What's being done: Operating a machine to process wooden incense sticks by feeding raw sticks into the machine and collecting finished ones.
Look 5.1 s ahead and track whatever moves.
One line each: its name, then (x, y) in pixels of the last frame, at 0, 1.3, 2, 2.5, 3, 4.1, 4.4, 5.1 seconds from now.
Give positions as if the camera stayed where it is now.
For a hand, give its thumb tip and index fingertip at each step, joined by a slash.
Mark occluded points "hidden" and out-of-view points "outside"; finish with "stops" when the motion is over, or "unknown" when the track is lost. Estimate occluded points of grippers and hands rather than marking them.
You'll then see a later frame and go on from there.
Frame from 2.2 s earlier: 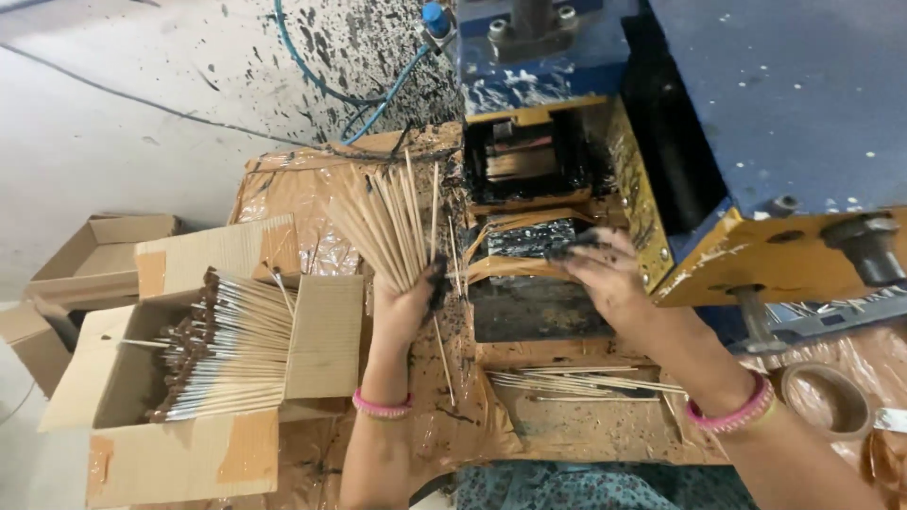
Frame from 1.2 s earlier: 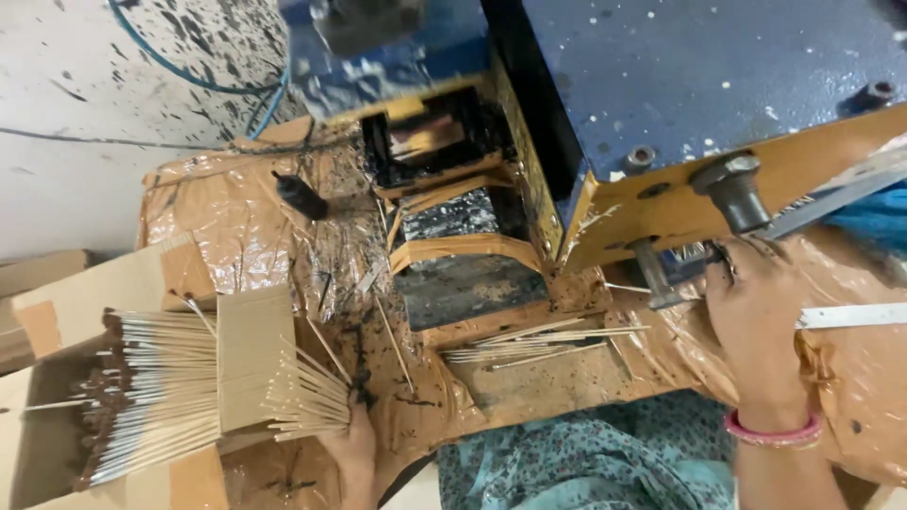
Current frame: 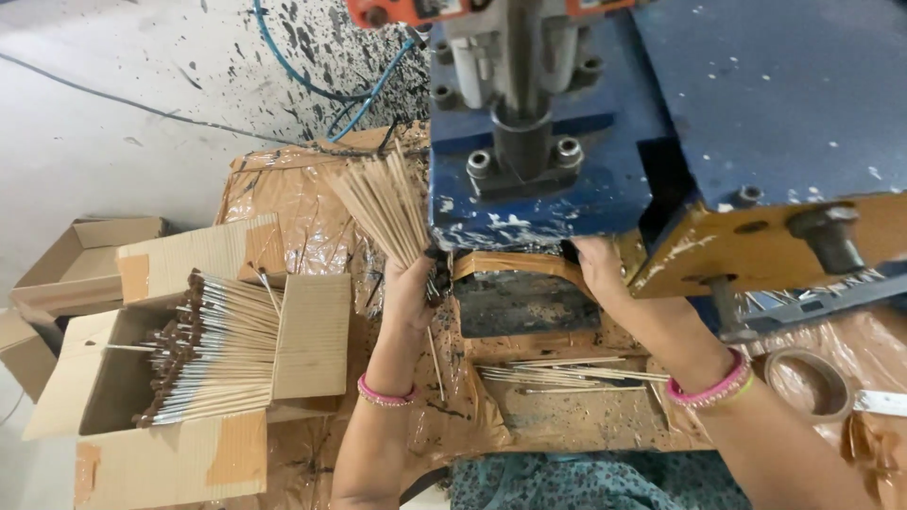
bundle of wooden sticks: (388, 215) (404, 209) (370, 347) (389, 207) (390, 204) (379, 203) (400, 204) (442, 356)
single wooden stick: hidden hidden (445, 317) (495, 238) hidden hidden hidden hidden
left hand: (430, 260)/(429, 243) (440, 250)/(442, 243) (417, 361)/(421, 351) (423, 261)/(427, 241) (431, 249)/(433, 241) (425, 246)/(430, 240) (444, 247)/(446, 233) (448, 375)/(458, 368)
right hand: (594, 251)/(583, 236) (596, 274)/(594, 271) (696, 343)/(702, 312) (566, 253)/(548, 236) (597, 271)/(596, 274) (568, 249)/(548, 231) (587, 257)/(577, 247) (636, 355)/(634, 315)

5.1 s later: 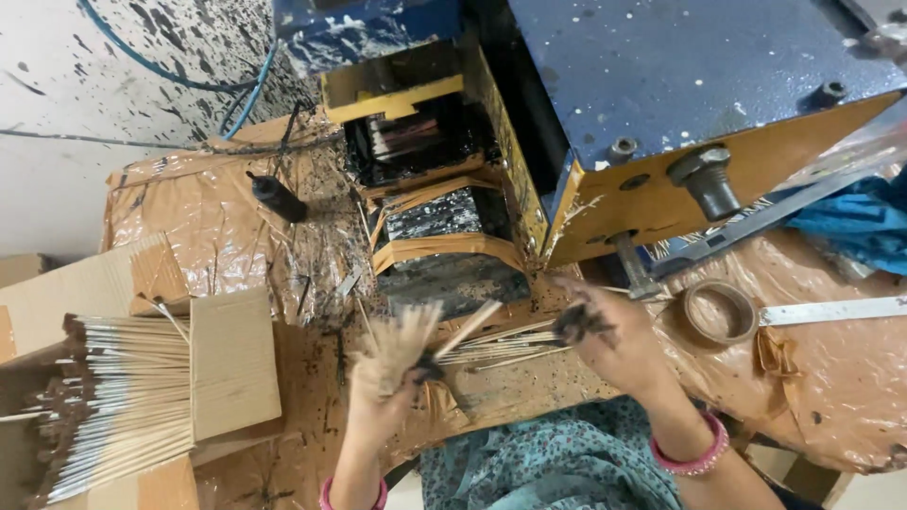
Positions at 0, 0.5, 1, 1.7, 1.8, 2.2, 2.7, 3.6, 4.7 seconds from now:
bundle of wooden sticks: (394, 354) (296, 202) (312, 200) (419, 326) (344, 281) (297, 190) (305, 283) (299, 202) (448, 361)
single wooden stick: (466, 329) (419, 226) hidden hidden hidden hidden hidden hidden hidden
single wooden stick: hidden hidden hidden (473, 335) (452, 300) (421, 225) (460, 234) hidden hidden
left hand: (404, 372)/(412, 364) (350, 252)/(348, 236) (368, 242)/(369, 232) (410, 355)/(418, 316) (377, 324)/(379, 288) (357, 238)/(359, 219) (347, 310)/(345, 292) (357, 249)/(364, 233) (420, 367)/(427, 356)
right hand: (586, 319)/(578, 280) (506, 225)/(480, 211) (521, 234)/(519, 231) (520, 318)/(510, 294) (518, 291)/(506, 277) (517, 223)/(497, 209) (570, 246)/(571, 239) (500, 221)/(475, 213) (531, 340)/(517, 313)

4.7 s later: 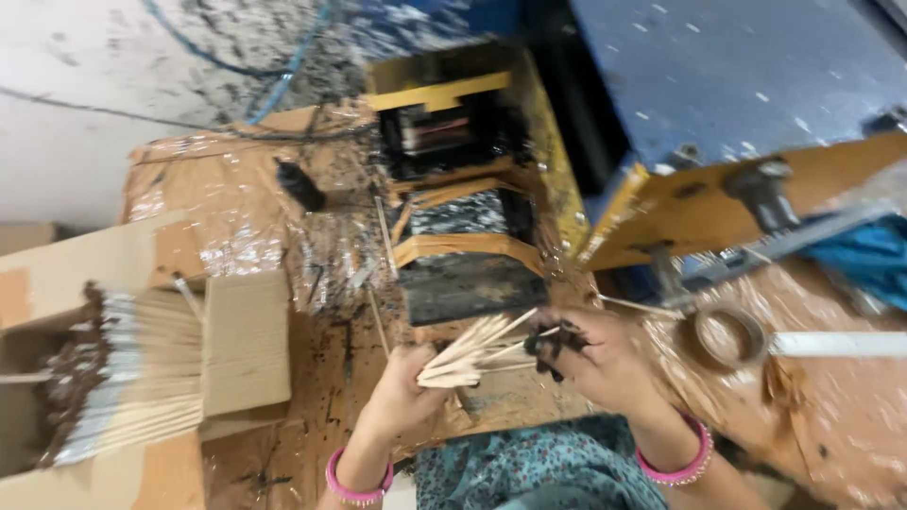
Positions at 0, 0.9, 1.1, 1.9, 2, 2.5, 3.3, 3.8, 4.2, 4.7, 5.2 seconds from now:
bundle of wooden sticks: (465, 357) (326, 197) (322, 341) (336, 171) (340, 166) (325, 193) (331, 210) (345, 169) (322, 346) (407, 288) (344, 156)
single wooden stick: (507, 348) (442, 219) hidden hidden hidden hidden hidden hidden hidden hidden hidden
single wooden stick: hidden hidden hidden hidden hidden hidden (437, 239) (447, 218) hidden hidden hidden
single wooden stick: hidden hidden hidden hidden hidden hidden hidden hidden hidden (479, 307) (439, 209)
left hand: (435, 360)/(445, 350) (374, 241)/(380, 242) (354, 357)/(353, 341) (379, 220)/(387, 221) (387, 217)/(392, 216) (376, 238)/(380, 234) (374, 258)/(379, 254) (392, 216)/(395, 214) (352, 361)/(351, 352) (414, 323)/(422, 321) (388, 210)/(391, 209)
right hand: (553, 345)/(542, 316) (537, 222)/(526, 218) (640, 272)/(638, 270) (524, 222)/(499, 204) (529, 223)/(506, 200) (543, 224)/(523, 212) (520, 259)/(504, 244) (549, 232)/(540, 230) (666, 281)/(672, 281) (543, 303)/(532, 290) (546, 226)/(531, 216)

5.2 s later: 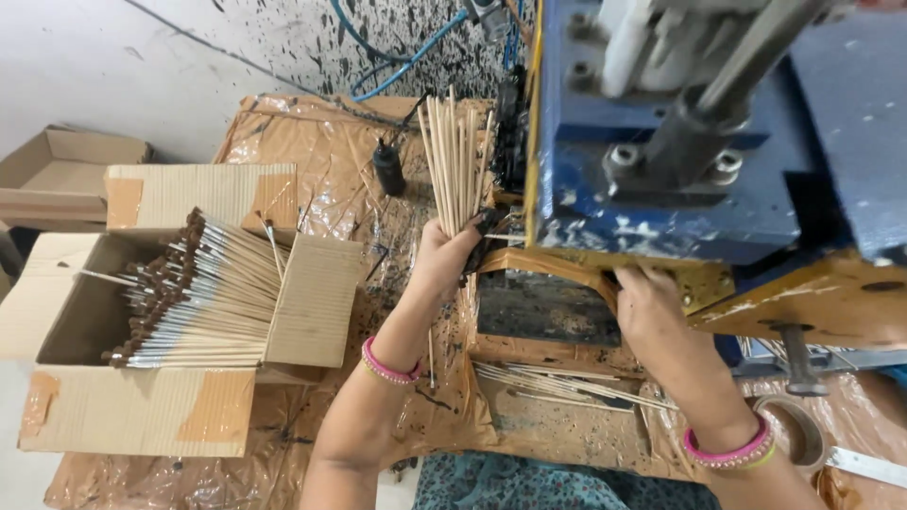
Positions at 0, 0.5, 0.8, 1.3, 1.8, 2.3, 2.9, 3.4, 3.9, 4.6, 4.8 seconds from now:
bundle of wooden sticks: (453, 170) (397, 252) (481, 355) (451, 174) (436, 187) (379, 382) (447, 167) (421, 195) (498, 382) (453, 170) (453, 173)
single wooden stick: (527, 239) (631, 265) hidden hidden hidden hidden hidden hidden hidden hidden hidden
left hand: (478, 229)/(481, 228) (425, 293)/(430, 295) (463, 373)/(471, 364) (469, 231)/(473, 235) (464, 245)/(473, 244) (412, 397)/(414, 385) (471, 227)/(475, 227) (458, 246)/(461, 246) (487, 385)/(478, 389) (480, 228)/(483, 237) (477, 233)/(480, 242)
right hand: (628, 281)/(614, 268) (732, 344)/(729, 328) (676, 399)/(676, 369) (613, 263)/(590, 249) (619, 278)/(619, 275) (705, 396)/(712, 359) (624, 267)/(596, 240) (632, 272)/(619, 256) (651, 382)/(650, 348) (625, 279)/(609, 259) (623, 279)/(620, 273)

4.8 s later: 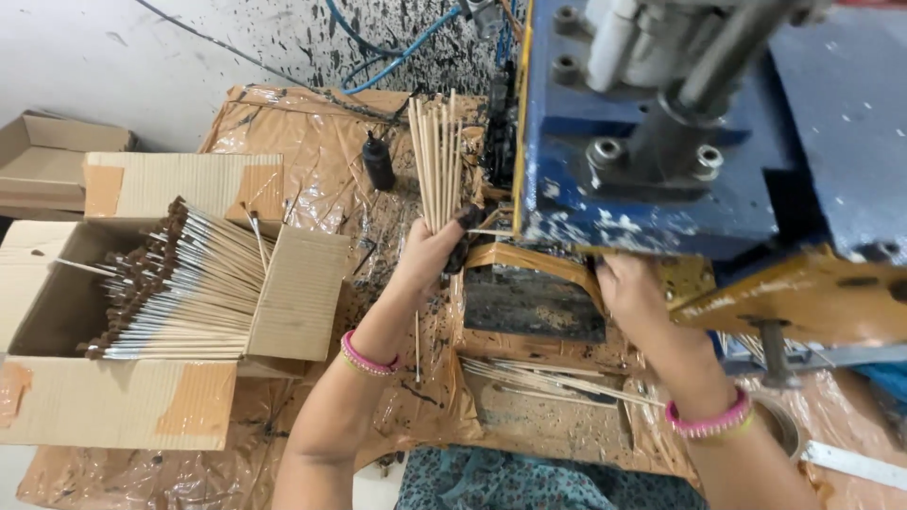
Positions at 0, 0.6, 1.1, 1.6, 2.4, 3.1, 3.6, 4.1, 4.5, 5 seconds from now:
bundle of wooden sticks: (437, 167) (406, 393) (388, 344) (458, 400) (400, 180) (412, 183) (470, 348) (426, 166) (428, 166) (339, 304)
single wooden stick: hidden hidden hidden hidden (511, 232) (530, 225) hidden hidden hidden hidden
single wooden stick: hidden hidden hidden hidden hidden hidden (516, 333) (520, 234) (506, 229) hidden
left hand: (460, 228)/(464, 238) (414, 366)/(417, 366) (409, 346)/(411, 352) (433, 377)/(450, 386) (449, 230)/(449, 221) (448, 232)/(451, 243) (448, 360)/(451, 360) (451, 228)/(452, 237) (465, 217)/(471, 219) (390, 326)/(396, 312)
right hand: (605, 275)/(603, 269) (653, 364)/(660, 335) (554, 374)/(543, 359) (547, 387)/(542, 358) (592, 255)/(570, 243) (611, 252)/(605, 250) (648, 370)/(667, 333) (602, 270)/(576, 240) (605, 271)/(598, 267) (735, 368)/(747, 346)

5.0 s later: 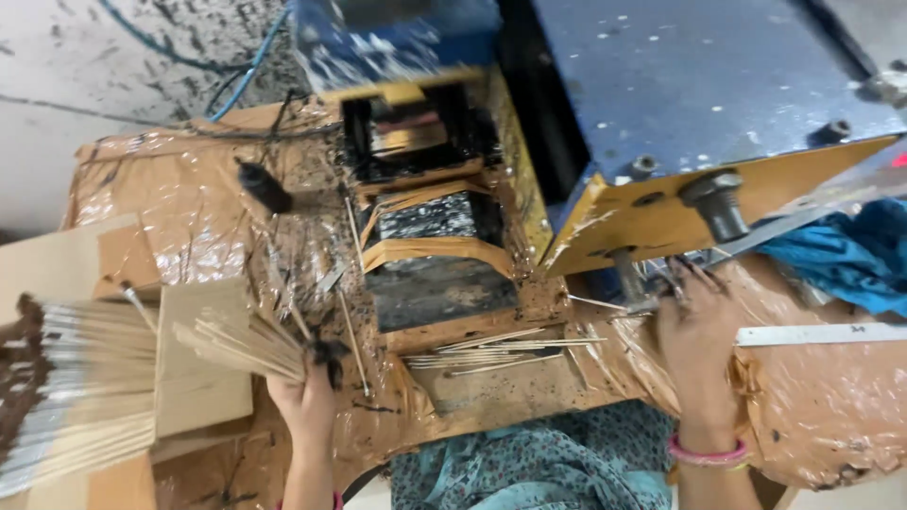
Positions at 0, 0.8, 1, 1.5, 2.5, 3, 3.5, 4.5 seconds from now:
bundle of wooden sticks: (255, 348) (310, 169) (306, 174) (273, 389) (298, 179) (251, 311) (337, 285) (297, 344)
single wooden stick: (300, 320) (420, 216) (407, 221) hidden hidden hidden hidden hidden
single wooden stick: hidden hidden hidden (278, 358) (405, 223) hidden hidden hidden
left hand: (320, 352)/(321, 337) (359, 224)/(361, 238) (353, 226)/(357, 233) (321, 395)/(317, 382) (356, 221)/(362, 226) (319, 331)/(322, 327) (364, 326)/(373, 318) (332, 363)/(331, 346)
right hand: (662, 293)/(666, 269) (507, 228)/(481, 209) (516, 237)/(514, 234) (651, 275)/(653, 265) (514, 242)/(509, 243) (656, 270)/(668, 265) (510, 305)/(497, 289) (632, 267)/(632, 259)

